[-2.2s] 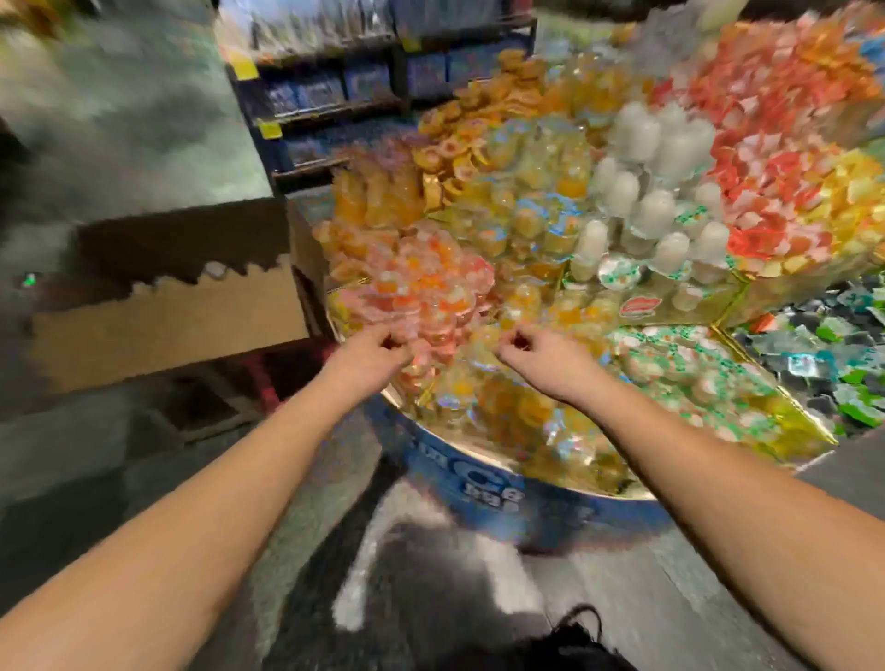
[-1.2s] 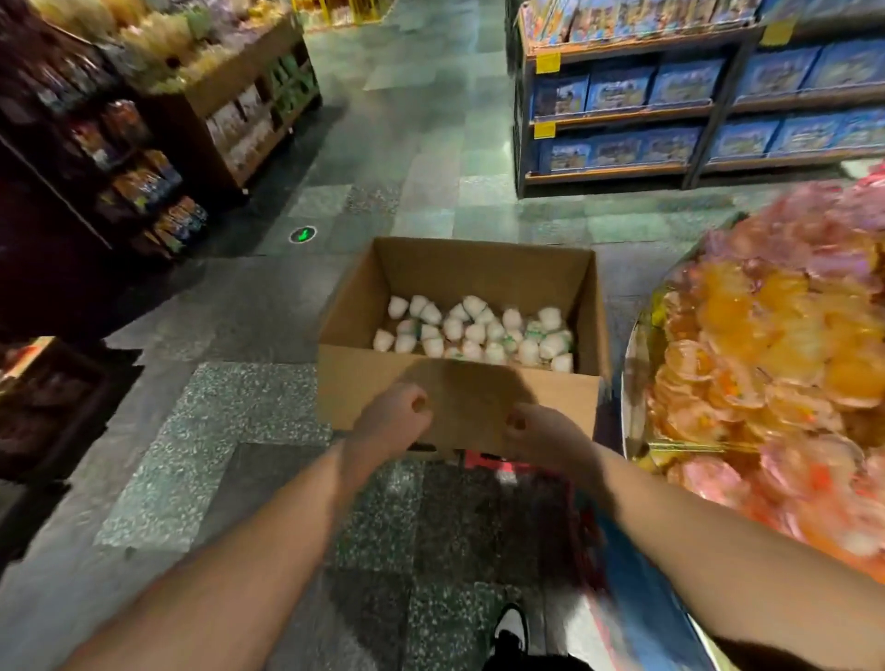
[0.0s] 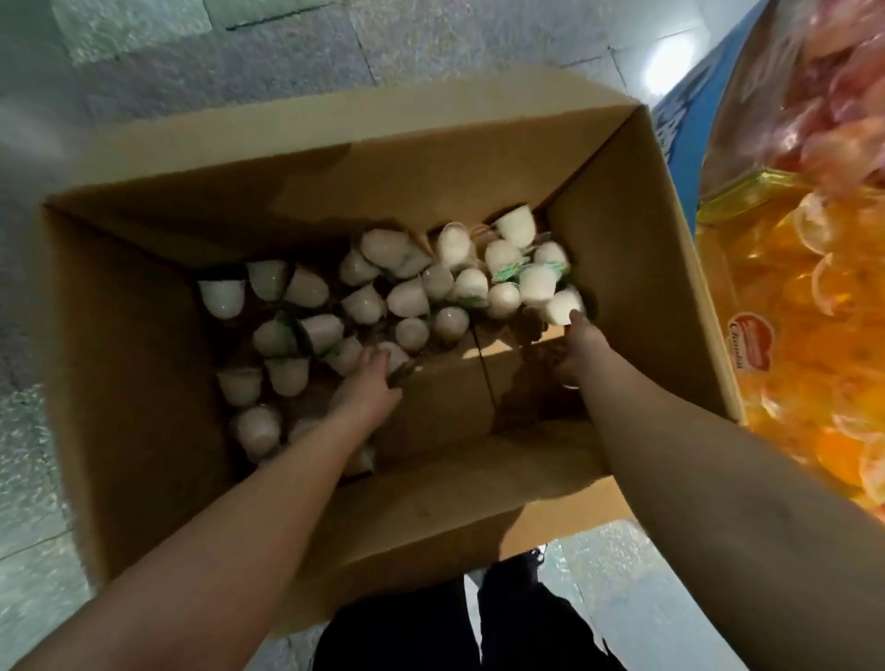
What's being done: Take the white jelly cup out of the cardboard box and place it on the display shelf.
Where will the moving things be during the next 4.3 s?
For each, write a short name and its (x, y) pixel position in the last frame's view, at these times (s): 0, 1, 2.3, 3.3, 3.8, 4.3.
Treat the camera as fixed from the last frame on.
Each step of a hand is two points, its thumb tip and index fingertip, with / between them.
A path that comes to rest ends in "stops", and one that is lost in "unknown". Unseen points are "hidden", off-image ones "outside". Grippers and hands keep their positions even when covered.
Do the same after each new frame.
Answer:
white jelly cup: (394, 361) (449, 350) outside outside outside outside
white jelly cup: (561, 306) (580, 322) outside outside outside outside
left hand: (399, 385)/(386, 341) (438, 347)/(428, 330) outside outside outside outside
right hand: (566, 306)/(545, 337) (587, 349)/(562, 324) outside outside outside outside

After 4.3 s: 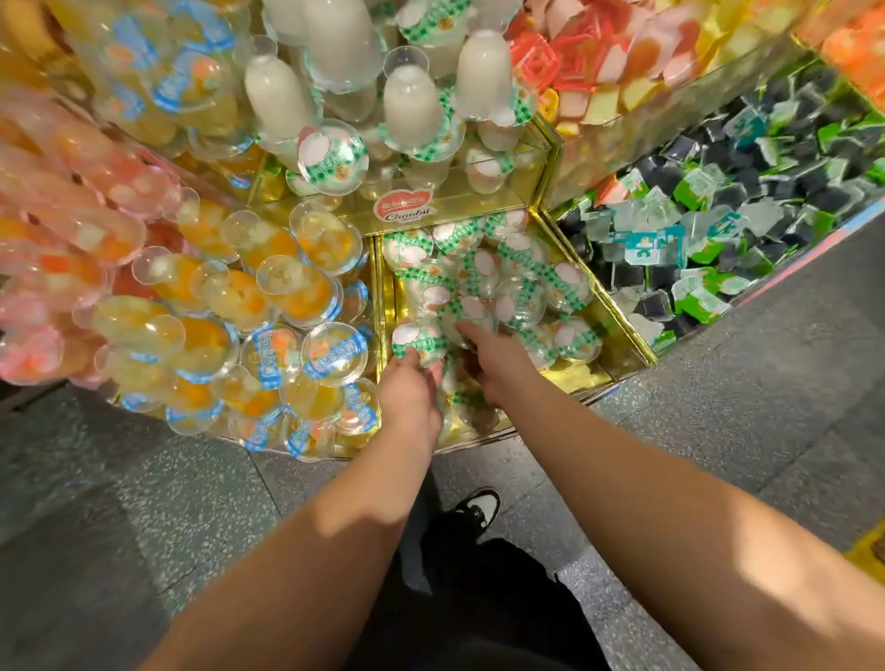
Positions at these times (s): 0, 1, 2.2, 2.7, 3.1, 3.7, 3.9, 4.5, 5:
left hand: (418, 354)/(408, 355) (392, 341)/(404, 355) outside outside outside outside outside outside outside
right hand: (451, 317)/(461, 337) (453, 310)/(476, 344) outside outside outside outside outside outside outside

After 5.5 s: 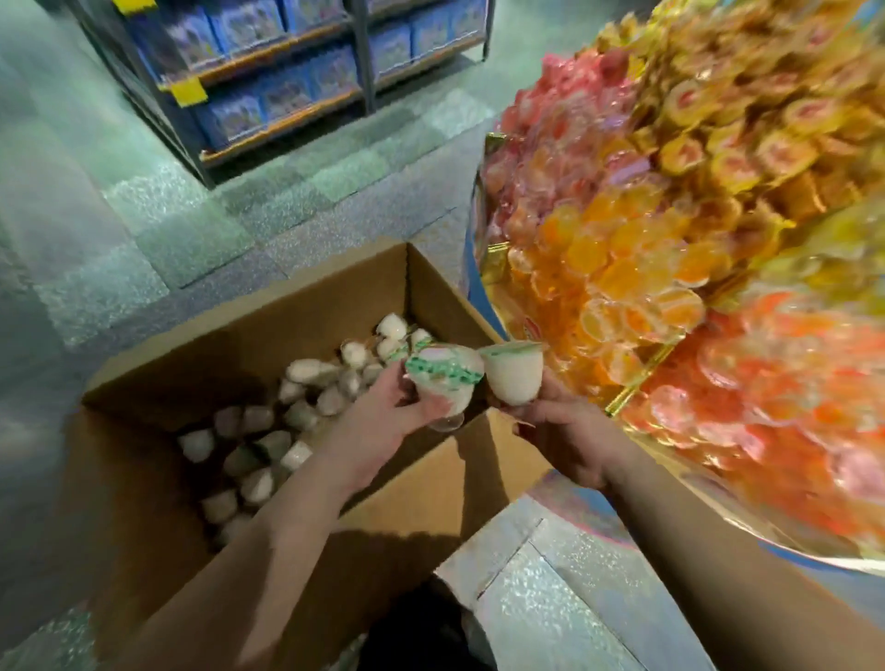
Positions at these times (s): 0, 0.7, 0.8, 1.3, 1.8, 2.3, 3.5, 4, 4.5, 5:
white jelly cup: (444, 380) outside outside outside outside outside outside outside hidden hidden
white jelly cup: (513, 371) outside outside outside outside outside outside outside hidden hidden
left hand: (450, 401)/(440, 370) outside outside outside outside outside outside outside outside outside
right hand: (506, 423)/(497, 367) outside outside outside outside outside outside outside outside outside

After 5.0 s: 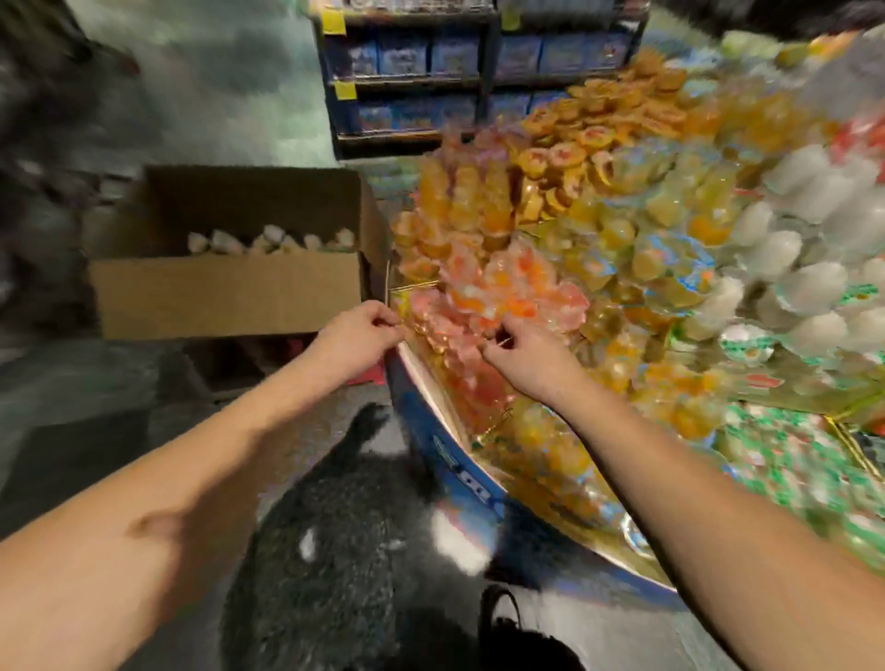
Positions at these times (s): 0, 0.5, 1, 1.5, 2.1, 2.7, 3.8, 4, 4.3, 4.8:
white jelly cup: hidden hidden hidden (197, 265) (208, 297) (219, 222) (372, 297) (446, 384) (589, 455) (779, 525)
white jelly cup: hidden hidden (298, 272) (298, 272) (290, 274) (273, 235) (424, 385) (488, 470) (633, 547) (833, 618)
left hand: (407, 329)/(401, 324) (268, 253)/(266, 255) (236, 233)/(232, 240) (198, 259)/(194, 262) (213, 295)/(213, 297) (210, 223)/(217, 221) (328, 313)/(395, 285) (397, 415)/(462, 388) (541, 488)/(592, 455) (777, 536)/(784, 520)
right hand: (480, 342)/(488, 348) (323, 254)/(333, 256) (311, 237)/(315, 242) (290, 246)/(302, 256) (280, 271)/(294, 261) (271, 222)/(277, 235) (361, 377)/(424, 378) (415, 446)/(502, 461) (580, 509)/(647, 536) (846, 612)/(859, 616)

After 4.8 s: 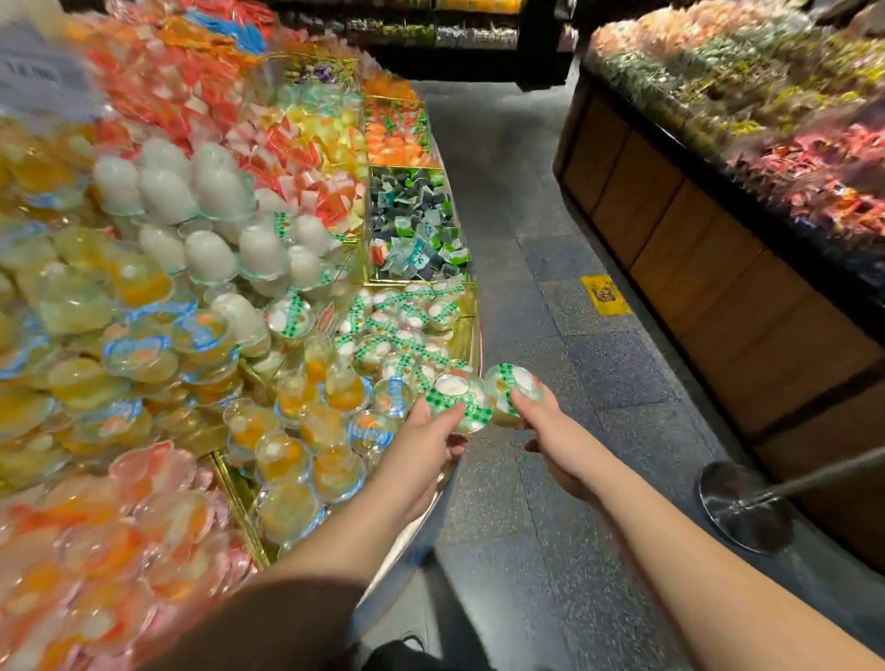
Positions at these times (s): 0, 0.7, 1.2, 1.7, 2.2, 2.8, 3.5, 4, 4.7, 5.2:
white jelly cup: (458, 403) (447, 355) (432, 364) (429, 362) (440, 346) stops
white jelly cup: (510, 393) (478, 328) (440, 334) (437, 333) (448, 323) stops
left hand: (466, 410)/(454, 396) (459, 369)/(442, 369) (439, 365)/(429, 377) (434, 362)/(423, 372) (454, 363)/(433, 361) (186, 616)/(164, 628) outside unknown
right hand: (511, 389)/(510, 378) (480, 337)/(475, 336) (439, 329)/(440, 348) (431, 330)/(440, 336) (448, 318)/(465, 330) (258, 498)/(276, 492) outside outside outside outside

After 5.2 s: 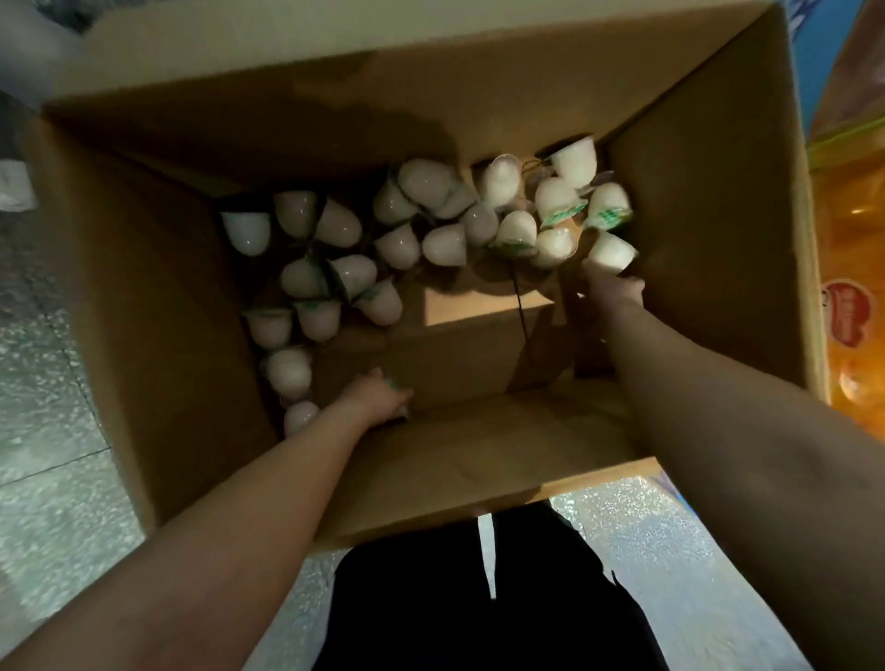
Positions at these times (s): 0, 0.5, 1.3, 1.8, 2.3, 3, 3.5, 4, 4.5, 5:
white jelly cup: (393, 403) (391, 382) outside outside outside outside outside outside outside outside
white jelly cup: (610, 253) (599, 278) outside outside outside outside outside outside outside outside
left hand: (408, 389)/(381, 376) (392, 368)/(382, 361) outside outside outside outside outside outside outside outside
right hand: (582, 255)/(622, 283) (569, 282)/(586, 285) outside outside outside outside outside outside outside outside

